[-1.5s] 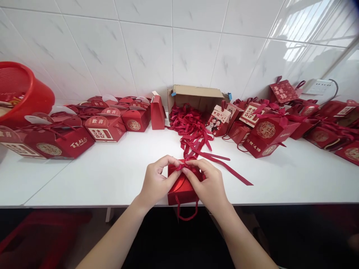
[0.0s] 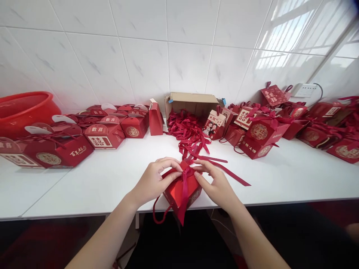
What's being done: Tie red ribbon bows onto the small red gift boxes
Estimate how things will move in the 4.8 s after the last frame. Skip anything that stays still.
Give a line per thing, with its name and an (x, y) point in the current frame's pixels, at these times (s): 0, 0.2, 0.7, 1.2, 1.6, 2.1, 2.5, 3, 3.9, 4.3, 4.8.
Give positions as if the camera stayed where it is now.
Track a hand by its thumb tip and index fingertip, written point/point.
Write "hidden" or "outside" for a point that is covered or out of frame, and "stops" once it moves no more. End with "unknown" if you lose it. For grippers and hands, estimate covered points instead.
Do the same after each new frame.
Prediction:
red satin ribbon: (186, 173) (185, 173) (183, 173) (182, 178) (184, 178) (186, 177) (186, 177) (188, 174) (191, 174) (192, 176) (190, 179)
left hand: (181, 173)/(182, 175) (178, 173)/(182, 176) (177, 174)/(180, 176) (172, 169)/(177, 174) (181, 180)/(172, 181) (183, 178)/(171, 180) (186, 174)/(174, 180) (186, 174)/(173, 177) (187, 173)/(175, 179) (188, 176)/(185, 181) (185, 179)/(183, 182)
right hand: (196, 174)/(193, 163) (198, 176)/(197, 170) (190, 176)/(181, 173) (191, 183)/(177, 190) (193, 182)/(178, 191) (197, 182)/(178, 193) (195, 174)/(192, 174) (194, 169)/(193, 163) (193, 169)/(193, 171) (196, 169)/(195, 172) (198, 171)/(197, 174)

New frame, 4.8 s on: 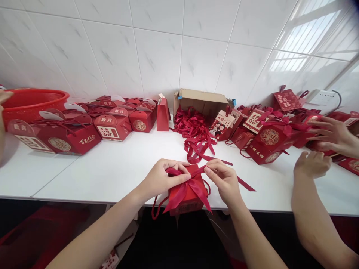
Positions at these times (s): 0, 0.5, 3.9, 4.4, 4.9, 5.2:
small red gift box with gold emblem: (187, 193) (187, 195) (246, 154) stops
red satin ribbon: (192, 176) (192, 178) (250, 144) stops
small red gift box with white characters: (113, 126) (113, 126) (113, 126) (113, 126) (111, 125) (132, 141)
red satin ribbon: (245, 184) (245, 184) hidden hidden (234, 187) (240, 185)

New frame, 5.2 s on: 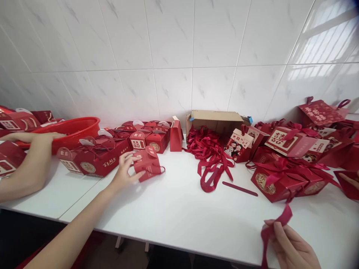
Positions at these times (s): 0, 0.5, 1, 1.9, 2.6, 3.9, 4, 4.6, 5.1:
small red gift box with white characters: (148, 164) (185, 210) (191, 213) (186, 217) (188, 216) (190, 215) (189, 214) (199, 218) (199, 218)
red satin ribbon: (274, 228) (245, 231) (229, 238) (204, 217) (209, 238) (209, 217) (209, 216) (209, 203) (205, 197)
left hand: (144, 170)/(141, 159) (174, 222)/(184, 195) (188, 207)/(194, 198) (180, 186)/(182, 179) (171, 195)/(168, 185) (169, 186)/(170, 186) (178, 187)/(178, 193) (169, 198)/(167, 195) (172, 209)/(167, 188)
right hand: (272, 223)/(267, 227) (240, 203)/(246, 233) (214, 207)/(229, 237) (198, 181)/(196, 189) (183, 187)/(185, 203) (213, 222)/(213, 217) (211, 222)/(212, 221) (237, 196)/(237, 193) (228, 218)/(225, 206)

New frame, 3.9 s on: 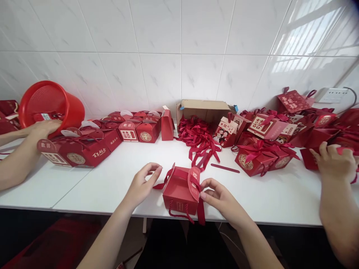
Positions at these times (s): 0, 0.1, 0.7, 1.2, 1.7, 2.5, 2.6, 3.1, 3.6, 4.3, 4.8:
small red gift box with white characters: (182, 192) (181, 191) (189, 193) stops
red satin ribbon: (197, 191) (197, 189) (198, 180) (194, 176) (190, 177) (189, 175) (189, 175) (189, 176) (189, 177) (188, 151) (194, 149)
left hand: (161, 168)/(162, 170) (170, 169)/(170, 174) (162, 179)/(160, 178) (165, 188)/(159, 172) (147, 175)/(152, 168) (126, 155)/(123, 159) (135, 146)/(134, 151) (175, 127)/(174, 122) (179, 131)/(179, 129) (185, 137)/(186, 124) (168, 144)/(162, 122)
right hand: (200, 193)/(201, 190) (199, 193)/(200, 193) (220, 172)/(221, 170) (213, 190)/(211, 183) (230, 182)/(230, 186) (245, 155)/(243, 151) (243, 146)/(241, 143) (220, 119)/(214, 126) (216, 118)/(209, 119) (199, 146)/(188, 148) (225, 151)/(220, 145)

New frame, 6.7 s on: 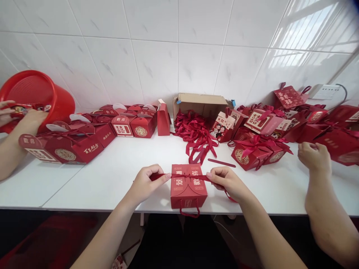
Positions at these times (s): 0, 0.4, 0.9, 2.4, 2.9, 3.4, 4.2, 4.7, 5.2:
small red gift box with white characters: (188, 187) (188, 186) (189, 188) (184, 190) (186, 191) (186, 192) (185, 189) (183, 194) (185, 197)
red satin ribbon: (188, 176) (190, 175) (194, 167) (193, 161) (184, 169) (184, 171) (186, 165) (187, 174) (186, 181)
left hand: (170, 174)/(160, 182) (164, 166)/(159, 165) (186, 165)/(188, 152) (195, 149)/(197, 147) (176, 169)/(176, 173) (181, 173)/(179, 167) (180, 169)/(178, 162) (181, 174)/(183, 175) (180, 180)/(188, 179)
right hand: (206, 174)/(216, 183) (220, 170)/(222, 185) (212, 174)/(209, 176) (186, 169)/(186, 179) (189, 167)/(198, 166) (188, 175)/(184, 170) (189, 168)/(184, 174) (199, 174)/(195, 172) (190, 178)/(187, 168)

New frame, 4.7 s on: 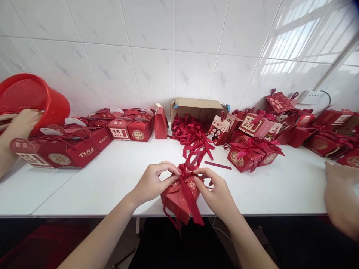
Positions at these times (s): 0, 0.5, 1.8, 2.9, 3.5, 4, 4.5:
small red gift box with white characters: (181, 196) (182, 199) (182, 201) (184, 204) (183, 201) stops
red satin ribbon: (185, 176) (183, 183) (175, 190) (187, 181) stops
left hand: (178, 175)/(181, 177) (178, 182)/(185, 181) (171, 178)/(171, 189) (189, 177)/(180, 187) (187, 185)/(183, 185) (186, 182)/(177, 184) (187, 186)/(180, 185)
right hand: (196, 176)/(192, 173) (187, 179)/(184, 170) (193, 187)/(176, 197) (193, 180)/(191, 178) (198, 172)/(202, 172) (197, 174)/(196, 178) (200, 172)/(198, 175)

